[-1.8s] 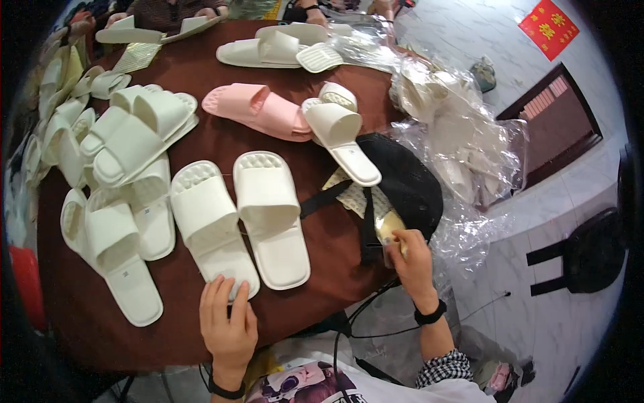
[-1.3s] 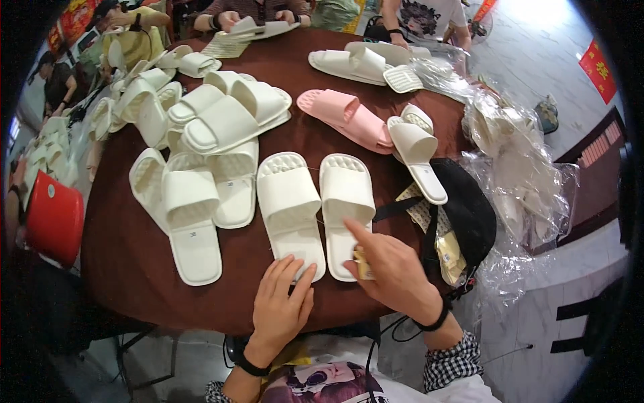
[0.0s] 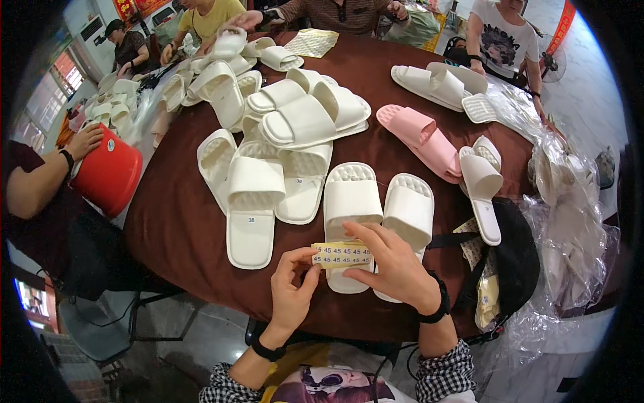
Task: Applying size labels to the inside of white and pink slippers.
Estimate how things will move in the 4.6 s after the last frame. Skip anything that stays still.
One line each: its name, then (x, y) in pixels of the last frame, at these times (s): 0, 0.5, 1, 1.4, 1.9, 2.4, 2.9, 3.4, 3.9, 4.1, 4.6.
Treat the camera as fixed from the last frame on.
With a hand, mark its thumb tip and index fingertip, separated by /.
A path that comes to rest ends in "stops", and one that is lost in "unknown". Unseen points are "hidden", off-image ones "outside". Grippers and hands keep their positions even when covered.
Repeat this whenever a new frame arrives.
yellow sheet of size 45 stickers: (341, 255) (340, 251) (350, 243) (352, 243) (353, 243) (349, 246) (323, 231) (336, 232) (341, 235) (341, 235) (333, 235)
left hand: (318, 266)/(315, 250) (321, 265)/(315, 242) (339, 273)/(331, 249) (340, 274)/(335, 251) (342, 271)/(336, 252) (342, 268)/(334, 247) (305, 257)/(296, 234) (316, 258)/(307, 235) (320, 262)/(312, 238) (318, 261)/(311, 237) (311, 261)/(304, 237)
right hand: (349, 273)/(347, 220) (355, 265)/(355, 238) (351, 274)/(340, 254) (353, 271)/(345, 262) (350, 269)/(351, 257) (354, 264)/(357, 255) (371, 245)/(375, 239) (370, 243)/(375, 236) (368, 242)/(373, 230) (368, 241)/(374, 227) (374, 254)/(370, 244)

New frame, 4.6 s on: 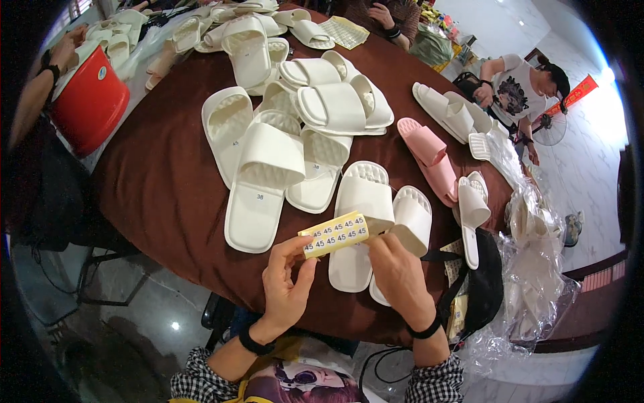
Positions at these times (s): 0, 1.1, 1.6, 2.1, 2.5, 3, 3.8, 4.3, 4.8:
yellow sheet of size 45 stickers: (334, 235) (342, 269) (314, 267) (315, 269) (310, 269) (304, 268) (291, 276) (292, 280) (298, 278)
left hand: (312, 261)/(305, 237) (312, 257)/(312, 271) (273, 258)/(282, 270) (274, 257)/(280, 271) (271, 256)/(276, 272) (265, 252)/(271, 268) (259, 262)/(263, 273) (253, 268)/(257, 273) (263, 266)/(262, 280)
right hand: (374, 254)/(371, 244) (367, 272)/(359, 241) (357, 273)/(347, 241) (356, 273)/(348, 239) (350, 275)/(347, 238) (349, 271)/(343, 235) (405, 223)/(406, 207) (414, 240)/(415, 219) (410, 247)/(409, 231)

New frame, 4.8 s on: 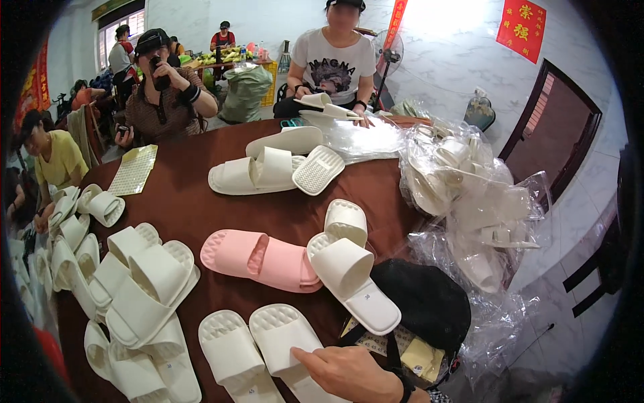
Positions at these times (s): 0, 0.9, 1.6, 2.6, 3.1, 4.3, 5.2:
yellow sheet of size 45 stickers: outside outside outside outside outside (301, 340) (290, 365)
white slipper, size 45: (236, 363) (236, 363) (236, 363) (236, 363) (236, 363) (242, 365) (234, 398)
white slipper, size 45: (292, 353) (292, 353) (292, 353) (292, 353) (292, 353) (298, 364) (289, 389)
left hand: outside outside outside outside outside outside/(284, 401) outside
right hand: (314, 366)/(301, 353) (301, 372)/(290, 356) outside (316, 351)/(310, 345) (302, 373)/(294, 364) (292, 359)/(290, 321) (287, 391)/(279, 348)

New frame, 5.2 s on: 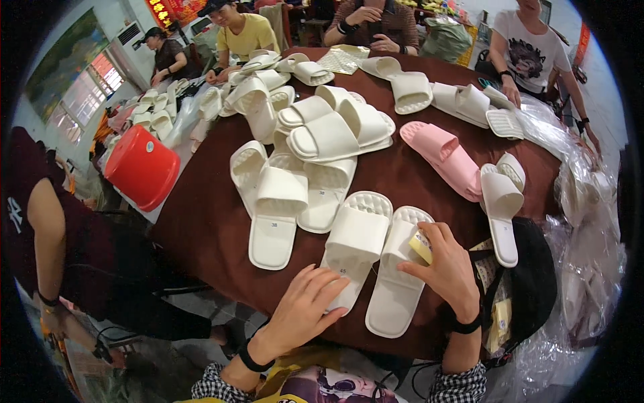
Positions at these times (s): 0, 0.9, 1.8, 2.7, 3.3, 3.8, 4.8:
yellow sheet of size 45 stickers: (421, 247) (431, 244) (431, 243) (447, 234) (462, 237) (442, 242) (454, 224)
white slipper, size 45: (401, 270) (404, 278) (405, 277) (407, 278) (414, 279) (403, 280) (418, 260)
left hand: (343, 313)/(348, 279) (396, 305)/(392, 269) (402, 297)/(397, 265) (398, 293)/(394, 265) (404, 295)/(402, 268) (389, 301)/(384, 279) (407, 284)/(401, 258)
right hand: (401, 268)/(422, 229) (423, 250)/(427, 232) (424, 247)/(425, 227) (443, 241)/(435, 217) (457, 226)/(454, 212) (436, 243)/(448, 225) (445, 220)/(452, 211)

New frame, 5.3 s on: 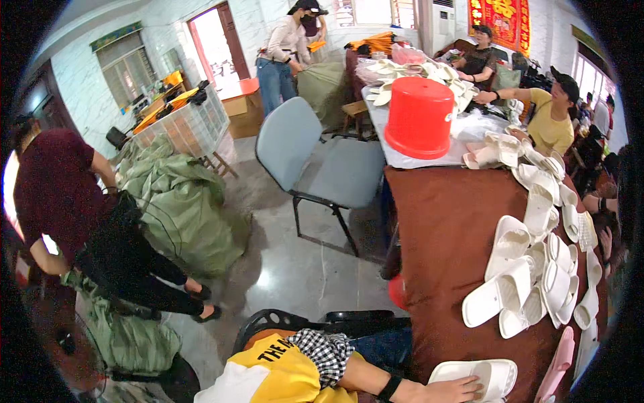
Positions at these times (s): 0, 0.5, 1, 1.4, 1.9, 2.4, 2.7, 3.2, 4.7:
yellow sheet of size 45 stickers: outside outside outside outside (501, 402) (499, 400) (505, 396) (502, 393) (500, 390)
white slipper, size 45: (475, 377) (473, 362) (470, 247) (472, 168) (474, 183) (486, 183) (478, 169) (492, 181) (492, 181)
white slipper, size 45: (488, 401) (477, 401) (481, 292) (484, 201) (488, 211) (495, 207) (485, 194) (497, 200) (504, 207)
white slipper, size 38: (499, 291) (499, 291) (499, 291) (499, 291) (499, 291) (499, 291) (499, 291) (499, 291) (484, 330)
white slipper, size 38: (523, 310) (523, 310) (523, 310) (523, 310) (523, 310) (523, 310) (523, 310) (523, 310) (536, 351)
left hand: outside (447, 402)/(463, 393) (439, 295)/(444, 283) (466, 198)/(468, 187) (483, 213)/(479, 200) (483, 202)/(483, 196) (479, 194)/(481, 186) (485, 209)/(486, 190) (470, 340)/(481, 319)

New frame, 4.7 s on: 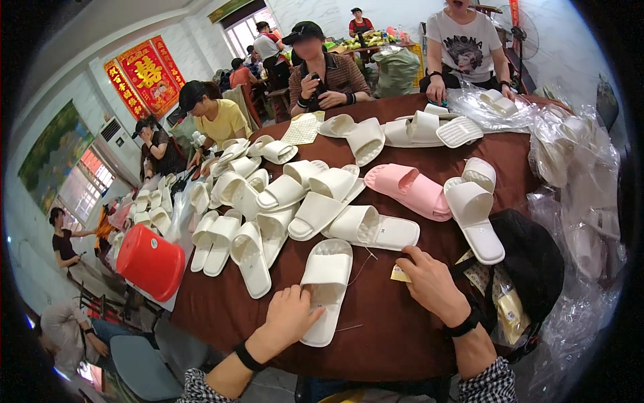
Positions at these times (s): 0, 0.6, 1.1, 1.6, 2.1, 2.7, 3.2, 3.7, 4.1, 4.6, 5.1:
yellow sheet of size 45 stickers: (401, 274) (399, 281) (397, 285) (406, 273) (396, 305) (401, 291) (399, 292) (411, 291) (408, 285) stops
white slipper, size 38: (325, 290) (319, 283) (322, 287) (322, 287) (322, 287) (309, 295) (318, 290) (320, 311) (329, 323) (309, 324) (163, 215)
white slipper, size 38: (370, 229) (372, 233) (377, 236) (381, 253) (357, 309) (345, 313) (355, 291) (352, 339) (362, 354) (337, 358) (213, 209)
left hand: (323, 313)/(305, 299) (323, 307)/(311, 281) (361, 233)/(355, 190) (374, 250)/(371, 225) (350, 297)/(362, 273) (352, 347)/(342, 314) (363, 320)/(343, 278) (334, 366)/(341, 334) (369, 364)/(356, 354) (330, 361)/(331, 347) (182, 245)/(174, 226)
right hand: (411, 280)/(401, 264) (408, 285)/(401, 271) (407, 286)/(398, 277) (409, 278)/(403, 269) (395, 309)/(387, 302) (400, 294)/(395, 286) (400, 296)/(394, 285) (409, 297)/(402, 285) (414, 291)/(405, 279) (416, 289)/(407, 276) (410, 291)/(405, 280)

